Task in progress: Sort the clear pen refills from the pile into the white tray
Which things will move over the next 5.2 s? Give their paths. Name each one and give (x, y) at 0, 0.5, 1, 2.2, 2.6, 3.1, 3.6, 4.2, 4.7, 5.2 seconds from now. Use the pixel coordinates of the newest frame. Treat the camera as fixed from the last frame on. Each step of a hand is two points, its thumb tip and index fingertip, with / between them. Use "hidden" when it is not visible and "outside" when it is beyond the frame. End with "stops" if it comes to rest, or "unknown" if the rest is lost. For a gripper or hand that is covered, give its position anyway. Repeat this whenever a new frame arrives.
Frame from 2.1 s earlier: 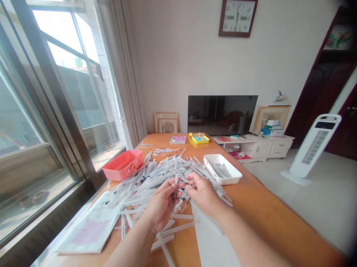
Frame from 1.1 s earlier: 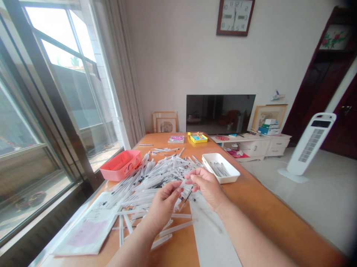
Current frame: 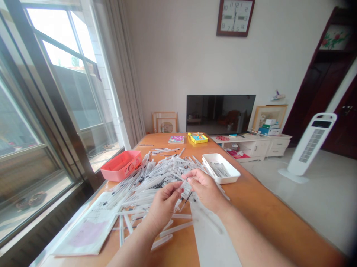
left hand: (185, 190)/(186, 183) (185, 190)/(186, 186) (185, 190)/(187, 188) (169, 179)/(172, 179) stops
right hand: (190, 179)/(186, 178) (190, 179)/(186, 180) (188, 178)/(187, 183) (189, 173)/(188, 181) (191, 172)/(188, 185) stops

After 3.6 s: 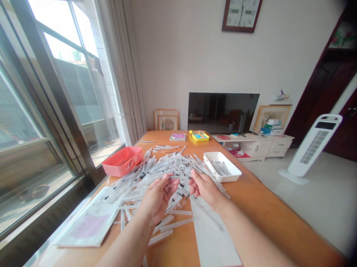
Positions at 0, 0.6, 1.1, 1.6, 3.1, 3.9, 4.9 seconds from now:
clear plastic pen: (180, 177) (179, 176) (180, 176) (179, 176) (202, 173) (197, 170) (176, 183)
left hand: (169, 176)/(172, 175) (169, 175)/(173, 175) (170, 176)/(173, 174) (170, 176)/(173, 174) (185, 197)/(180, 195) (167, 175)/(168, 178) (165, 174)/(165, 172)

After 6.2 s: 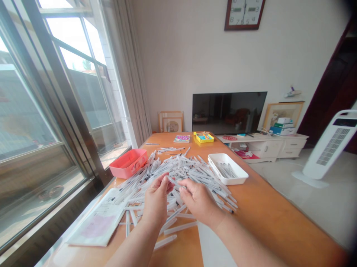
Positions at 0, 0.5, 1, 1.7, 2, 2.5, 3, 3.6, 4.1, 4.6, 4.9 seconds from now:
clear plastic pen: (176, 183) (180, 180) (211, 162) hidden hidden hidden hidden hidden hidden hidden hidden
thin black ink refill: (193, 197) (193, 197) (193, 197) (193, 197) (193, 197) (193, 197) (193, 197) (193, 201) (205, 182) (207, 172) (207, 171)
left hand: (169, 177)/(169, 174) (171, 180)/(169, 180) (174, 179)/(175, 182) (174, 179)/(175, 183) (174, 179)/(174, 183) (171, 177)/(171, 181) (169, 177)/(169, 179) (164, 175)/(163, 177) (176, 196)/(177, 199) (196, 215)/(203, 213) (206, 225)/(210, 224)
right hand: (183, 190)/(178, 183) (182, 186)/(180, 181) (205, 165)/(204, 168) (223, 170)/(226, 168) (227, 173)/(227, 171) (225, 170)/(223, 170) (208, 188)/(205, 189) (203, 194)/(197, 195) (208, 186)/(207, 189) (208, 186)/(205, 183) (207, 184)/(204, 182)

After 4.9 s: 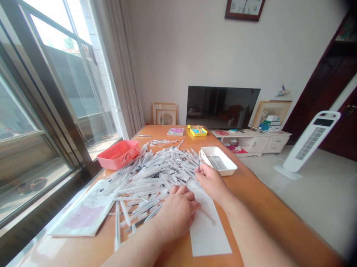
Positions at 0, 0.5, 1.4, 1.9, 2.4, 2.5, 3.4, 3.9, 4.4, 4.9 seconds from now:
thin black ink refill: (199, 163) (219, 157) (201, 165) (189, 173) hidden hidden hidden hidden hidden hidden
clear plastic pen barrel: hidden hidden (182, 183) (180, 184) (176, 184) (176, 183) (174, 182) (175, 180) (176, 181) (178, 183)
left hand: (195, 213)/(199, 213) (186, 188)/(188, 189) (181, 183)/(182, 188) (180, 183)/(180, 189) (178, 182)/(177, 186) (177, 181)/(176, 185) (175, 179)/(175, 184) (175, 181)/(176, 181) (177, 183)/(178, 182) (178, 184)/(178, 184)
right hand: (198, 175)/(196, 174) (211, 159)/(211, 160) (202, 163)/(201, 165) (198, 165)/(196, 163) (197, 171)/(192, 168) (195, 176)/(190, 176) (191, 182)/(185, 182) (190, 179)/(188, 182) (193, 168)/(191, 173) (192, 170)/(191, 176)

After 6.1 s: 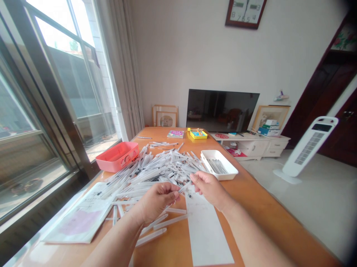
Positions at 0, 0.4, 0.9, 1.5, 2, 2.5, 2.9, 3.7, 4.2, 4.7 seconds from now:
clear plastic pen barrel: (181, 191) (181, 191) (181, 191) (180, 191) (181, 191) (182, 190) (182, 189) (158, 177) (155, 175) (154, 175)
left hand: (182, 194)/(182, 197) (182, 192)/(182, 191) (183, 194)/(182, 195) (183, 193)/(181, 195) (183, 194)/(182, 195) (185, 195)/(184, 195) (184, 194)/(182, 203) (163, 172)/(160, 177) (160, 172)/(158, 176) (159, 172)/(157, 177)
right hand: (193, 175)/(193, 185) (191, 174)/(194, 186) (193, 173)/(193, 186) (191, 176)/(192, 184) (191, 176)/(194, 185) (190, 176)/(192, 187) (191, 173)/(193, 186) (187, 192)/(184, 190) (175, 187)/(171, 181) (184, 189)/(180, 189)

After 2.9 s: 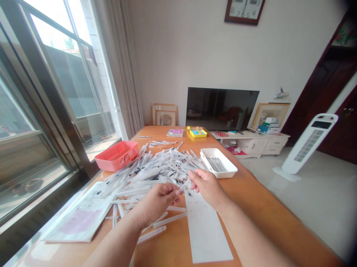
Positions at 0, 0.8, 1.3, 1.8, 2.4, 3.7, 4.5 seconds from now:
clear plastic pen barrel: (182, 188) (157, 176) (154, 174) (153, 174) (154, 174) (164, 178) (167, 179)
left hand: (183, 192)/(181, 201) (162, 171)/(160, 175) (159, 170)/(157, 175) (158, 171)/(156, 176) (159, 171)/(157, 176) (166, 174)/(160, 178) (169, 174)/(165, 181)
right hand: (191, 171)/(192, 184) (187, 190)/(183, 188) (175, 186)/(171, 180) (183, 187)/(179, 187) (183, 188)/(183, 187) (173, 187)/(174, 189) (175, 185)/(177, 190)

